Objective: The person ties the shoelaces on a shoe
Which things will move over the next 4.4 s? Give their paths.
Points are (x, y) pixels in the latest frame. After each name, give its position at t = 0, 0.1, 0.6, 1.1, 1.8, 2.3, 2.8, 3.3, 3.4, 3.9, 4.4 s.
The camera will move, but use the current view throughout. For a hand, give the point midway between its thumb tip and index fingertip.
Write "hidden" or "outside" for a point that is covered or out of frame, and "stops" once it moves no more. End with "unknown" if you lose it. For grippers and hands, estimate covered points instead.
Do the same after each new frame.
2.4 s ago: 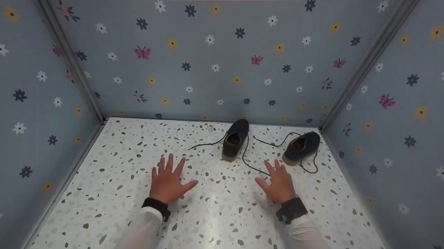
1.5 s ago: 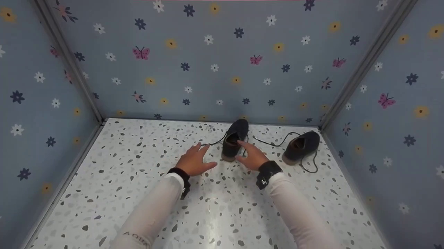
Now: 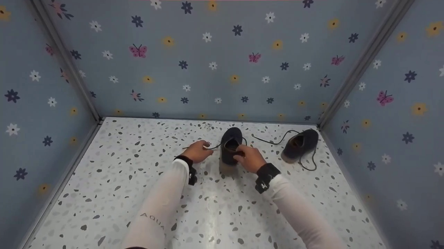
dark navy shoe: (230, 149) (228, 153) (222, 172) (218, 185) (217, 189) (218, 185) stops
dark shoelace: (245, 141) (244, 143) (239, 164) (241, 181) (243, 184) (243, 181) (237, 176) (237, 175) (236, 175) (237, 176) (240, 178)
left hand: (207, 145) (208, 145) (210, 162) (206, 183) (205, 191) (206, 185) (200, 180) (200, 168) (200, 164) (198, 160) (201, 160)
right hand: (230, 153) (229, 157) (223, 181) (217, 200) (219, 201) (223, 189) (238, 176) (241, 177) (241, 178) (244, 175) (255, 175)

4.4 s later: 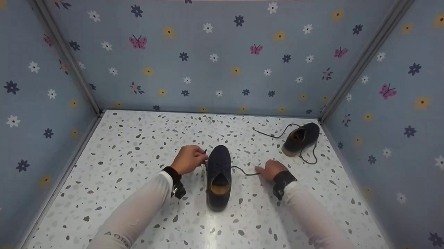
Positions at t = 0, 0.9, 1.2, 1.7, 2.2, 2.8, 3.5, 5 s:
dark shoelace: (241, 171) (242, 169) (244, 169) (244, 167) (244, 167) (246, 161) (242, 151) (223, 138)
left hand: (202, 153) (200, 149) (203, 151) (205, 152) (205, 150) (207, 149) (212, 148) (220, 154)
right hand: (256, 168) (258, 163) (259, 153) (255, 149) (255, 152) (256, 144) (245, 125) (217, 114)

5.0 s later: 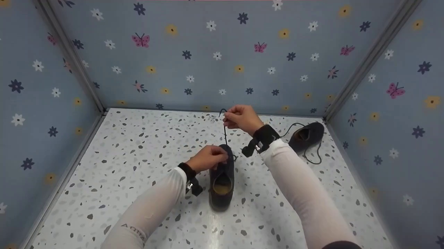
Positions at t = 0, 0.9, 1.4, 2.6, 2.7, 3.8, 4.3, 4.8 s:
dark shoelace: (225, 137) (229, 156) (228, 156) (233, 156) (234, 155) (244, 154) (244, 154) (239, 150)
left hand: (223, 154) (222, 156) (219, 155) (218, 154) (218, 154) (217, 153) stops
right hand: (220, 113) (230, 117) (237, 136) (231, 154) (232, 154) (260, 154) (257, 155) (243, 161)

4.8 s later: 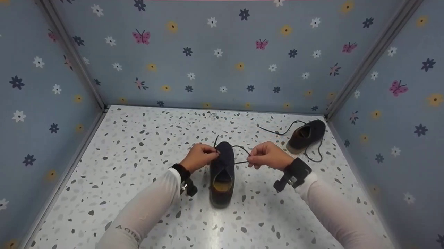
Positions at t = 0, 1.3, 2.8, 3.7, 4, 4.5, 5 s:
dark shoelace: (240, 147) (223, 159) (219, 155) (222, 156) (227, 150) (236, 145) (236, 145)
right hand: (244, 158) (221, 168) (232, 142) (221, 153) (225, 143) (238, 128) (240, 125)

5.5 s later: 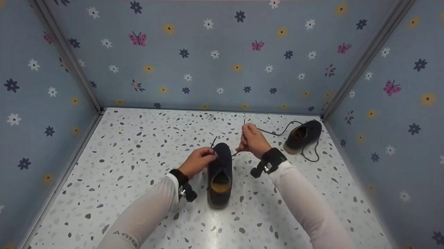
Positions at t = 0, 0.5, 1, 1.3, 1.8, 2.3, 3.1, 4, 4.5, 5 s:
dark shoelace: (234, 154) (237, 156) (237, 158) (237, 157) (242, 160) (246, 162) (245, 168) (243, 168) (243, 167) (238, 168)
left hand: (211, 154) (209, 149) (208, 144) (207, 144) (205, 147) (202, 149) (199, 157) (202, 154) stops
right hand: (237, 126) (235, 127) (229, 136) (230, 136) (242, 135) (257, 135) (260, 146) (255, 141) (254, 153) (246, 161)

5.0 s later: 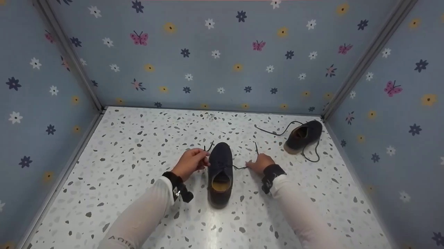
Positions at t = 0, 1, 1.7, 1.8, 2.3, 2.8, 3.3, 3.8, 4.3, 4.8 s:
dark shoelace: (239, 167) (240, 167) (242, 162) (242, 162) (243, 152) (232, 145) (211, 154) stops
left hand: (203, 150) (204, 150) (204, 151) (204, 151) (206, 155) (208, 158) (208, 159) (208, 158) (202, 154) (200, 153)
right hand: (247, 161) (250, 164) (251, 146) (250, 144) (241, 134) (222, 128) (213, 134) (224, 135) (222, 142) (208, 161)

